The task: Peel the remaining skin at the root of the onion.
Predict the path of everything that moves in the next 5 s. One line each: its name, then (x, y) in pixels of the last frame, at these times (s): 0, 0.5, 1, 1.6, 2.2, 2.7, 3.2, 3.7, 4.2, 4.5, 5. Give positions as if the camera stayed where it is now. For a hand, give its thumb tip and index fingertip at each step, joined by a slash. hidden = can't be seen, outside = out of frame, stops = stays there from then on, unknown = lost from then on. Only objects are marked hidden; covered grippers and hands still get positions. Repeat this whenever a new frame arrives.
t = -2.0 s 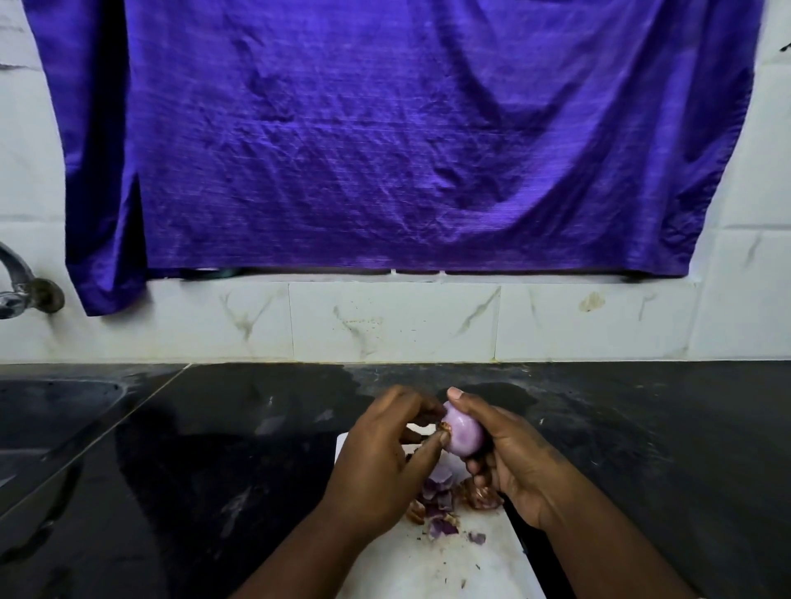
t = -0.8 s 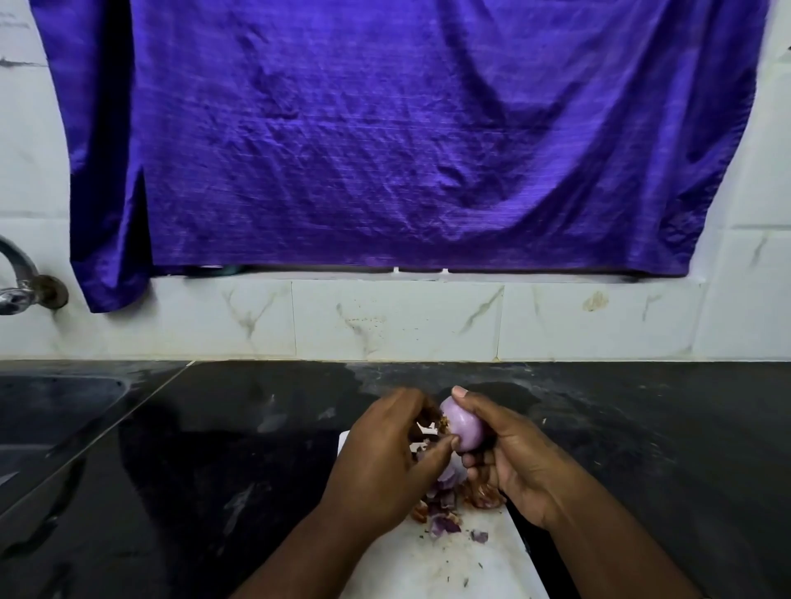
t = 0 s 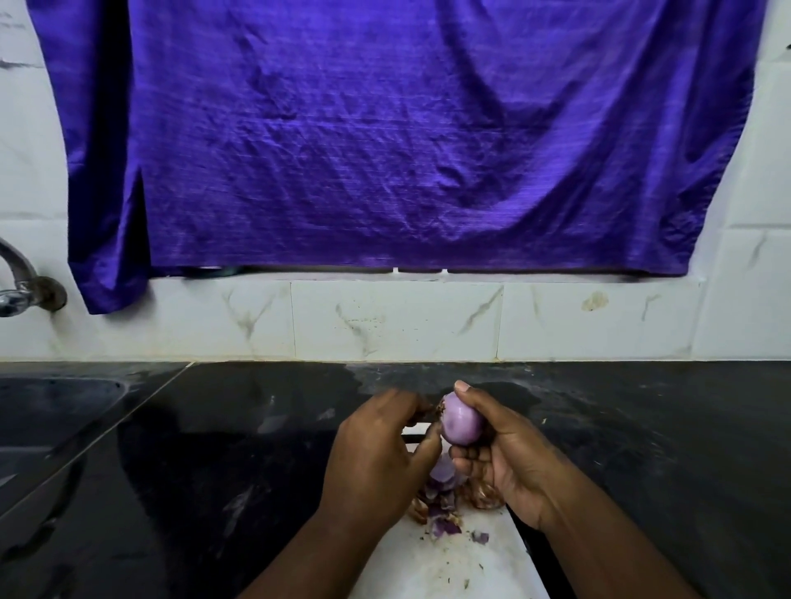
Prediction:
peeled red onion: (461, 420) (449, 421) (453, 410) (454, 411) (459, 400) (456, 400) (453, 404) (455, 401) (452, 400) (464, 393) (453, 401)
left hand: (438, 427)/(432, 420) (429, 425)/(418, 427) (432, 416)/(440, 392) (435, 419)/(435, 422) (439, 416)/(428, 379) (440, 414)/(431, 398) (444, 416)/(433, 401) (441, 415)/(436, 395) (437, 417)/(430, 412) stops
right hand: (453, 388)/(443, 409) (435, 400)/(449, 413) (452, 420)/(444, 397) (446, 422)/(443, 398) (475, 424)/(447, 385) (468, 418)/(438, 384) (472, 419)/(433, 397) (471, 410)/(439, 389) (461, 413)/(445, 386) (458, 406)/(464, 380) (441, 423)/(452, 387)

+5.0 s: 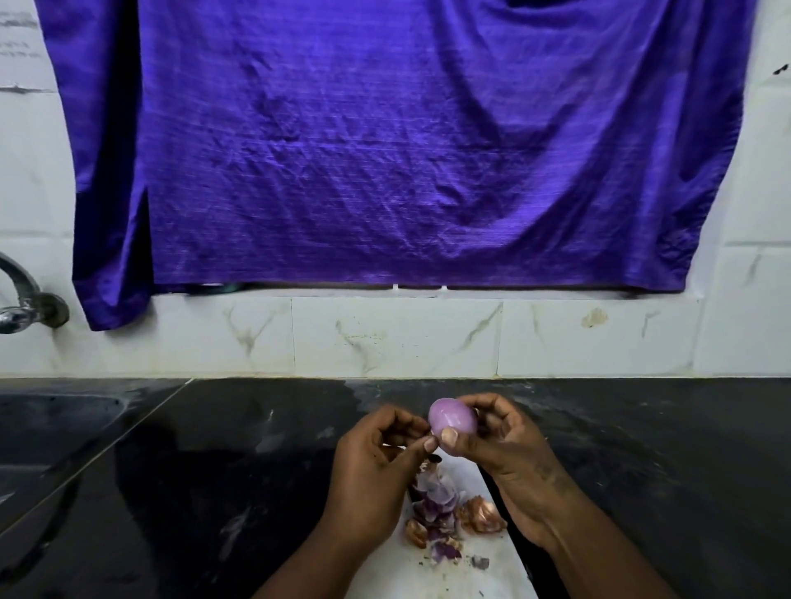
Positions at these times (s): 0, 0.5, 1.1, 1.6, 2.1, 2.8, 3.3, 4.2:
peeled red onion: (452, 421) (466, 407) (454, 417) (487, 405) (456, 419) (440, 432) stops
left hand: (431, 442)/(427, 436) (432, 438)/(433, 449) (431, 445)/(429, 447) (441, 443)/(442, 471) (424, 437)/(430, 440) (412, 433)/(417, 425) (410, 430)/(418, 427) (406, 434)/(414, 435)
right hand: (440, 444)/(451, 407) (466, 413)/(466, 394) (458, 429)/(449, 401) (463, 424)/(484, 383) (441, 456)/(454, 393) (436, 470)/(425, 400) (441, 462)/(431, 396) (437, 470)/(426, 400)

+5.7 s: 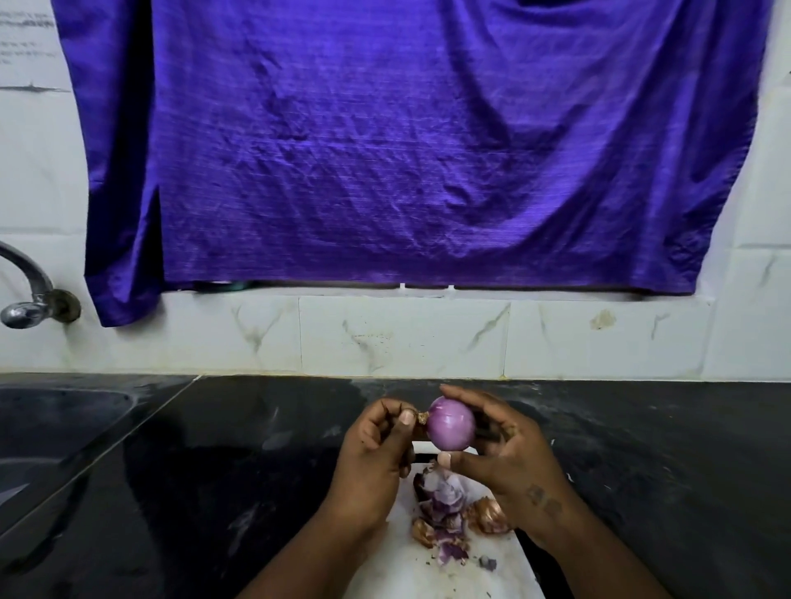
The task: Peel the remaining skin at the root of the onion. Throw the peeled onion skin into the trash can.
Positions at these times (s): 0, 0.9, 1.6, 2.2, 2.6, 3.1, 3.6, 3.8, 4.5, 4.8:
peeled red onion: (450, 424) (437, 431) (438, 423) (456, 416) (451, 422) (470, 420) (442, 428) (425, 419) (482, 445) (485, 450)
left hand: (409, 413)/(418, 422) (407, 422)/(411, 418) (406, 419)/(416, 423) (419, 436)/(420, 407) (418, 426)/(419, 417) (453, 437)/(440, 415) (457, 455)/(431, 400) (440, 447)/(415, 402) (484, 483)/(449, 425) (430, 476)/(418, 461)
right hand: (437, 464)/(443, 391) (435, 444)/(438, 396) (427, 462)/(434, 401) (445, 455)/(452, 399) (438, 459)/(446, 400) (448, 428)/(478, 407) (473, 395)/(456, 413) (469, 405)/(457, 408) (469, 442)/(461, 432) (482, 431)/(471, 439)

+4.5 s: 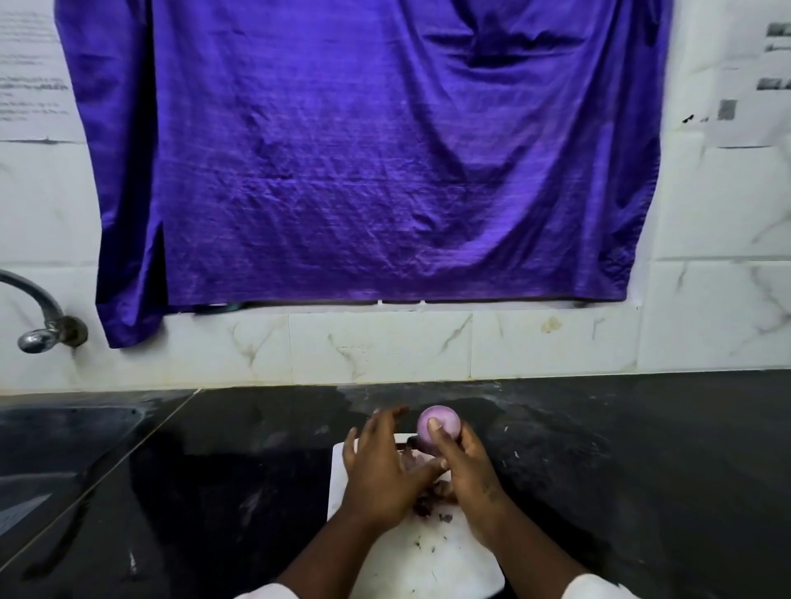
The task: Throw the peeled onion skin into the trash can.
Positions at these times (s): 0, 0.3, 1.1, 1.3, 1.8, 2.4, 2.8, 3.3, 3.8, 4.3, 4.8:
peeled red onion: (439, 426) (441, 430) (463, 435) (462, 432) (444, 436) (347, 438) (68, 553) outside outside outside (244, 583)
pile of onion skins: (430, 490) (411, 486) hidden hidden hidden (295, 468) outside outside outside stops
left hand: (439, 453)/(414, 414) (399, 453)/(392, 445) (456, 491)/(426, 465) (436, 479)/(424, 459) (415, 490)/(405, 492) (298, 473)/(311, 519) outside outside outside outside outside
right hand: (428, 424)/(423, 418) (439, 416)/(431, 423) (456, 421)/(454, 429) (457, 418)/(452, 425) (434, 422)/(432, 431) (345, 418)/(329, 434) (57, 529)/(20, 578) outside outside outside outside/(233, 560)

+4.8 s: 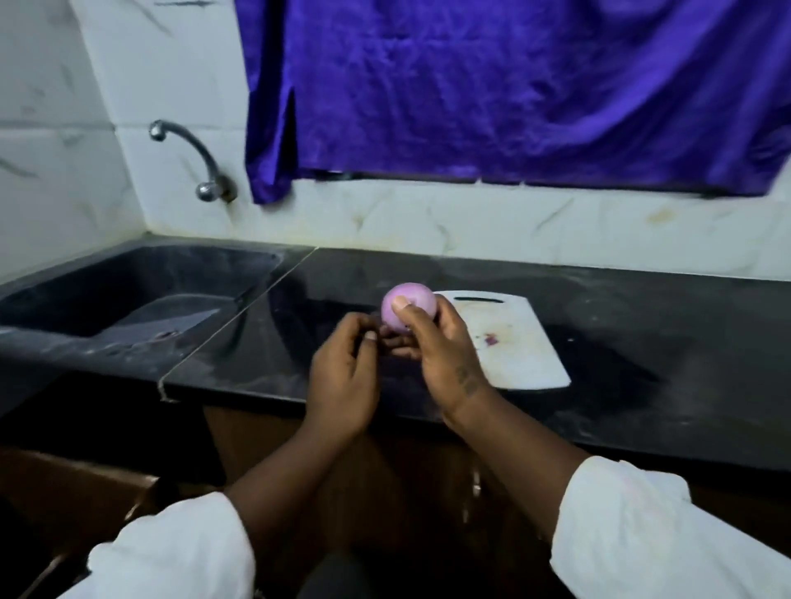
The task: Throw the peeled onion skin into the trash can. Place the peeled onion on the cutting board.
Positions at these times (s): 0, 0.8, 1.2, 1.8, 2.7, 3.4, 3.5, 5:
peeled red onion: (408, 308) (561, 303) (550, 300) (538, 304) (203, 440) (212, 477) (208, 475) (573, 299)
small purple onion skin scraps: (489, 338) hidden hidden hidden (158, 526) hidden hidden hidden
left hand: (370, 335)/(382, 333) (530, 340)/(513, 312) (481, 359)/(507, 333) (464, 347)/(485, 345) (174, 532)/(181, 519) (167, 591)/(178, 580) (169, 583)/(176, 567) (502, 332)/(514, 327)
right hand: (393, 303)/(395, 303) (555, 289)/(552, 300) (545, 285)/(539, 297) (532, 288)/(525, 303) (186, 430)/(187, 439) (196, 473)/(198, 478) (194, 472)/(195, 474) (571, 285)/(559, 296)

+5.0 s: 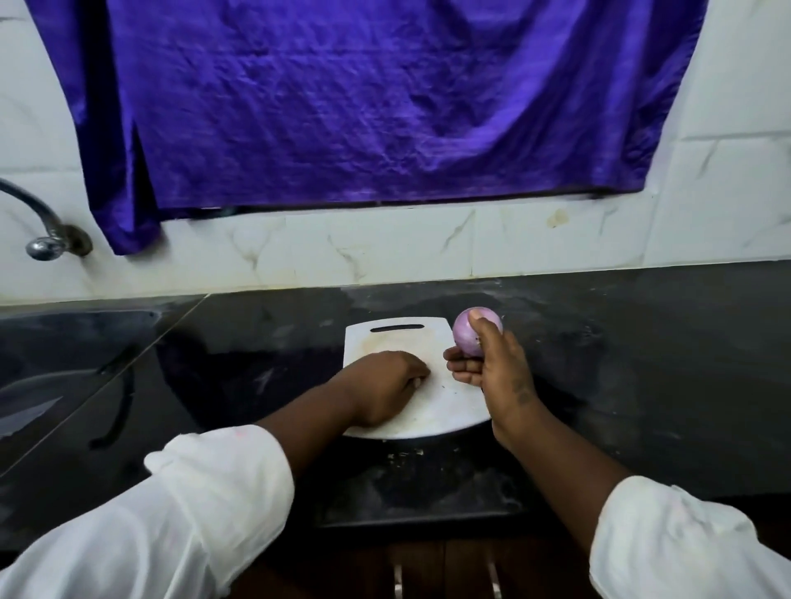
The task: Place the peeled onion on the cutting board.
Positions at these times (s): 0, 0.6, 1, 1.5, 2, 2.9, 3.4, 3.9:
peeled red onion: (477, 331) (438, 340) (427, 347) hidden hidden (413, 332) stops
left hand: (412, 375)/(426, 365) (351, 407)/(379, 409) (279, 439)/(291, 436) unknown
right hand: (472, 317)/(462, 329) (433, 324)/(424, 337) (421, 331)/(411, 346) unknown

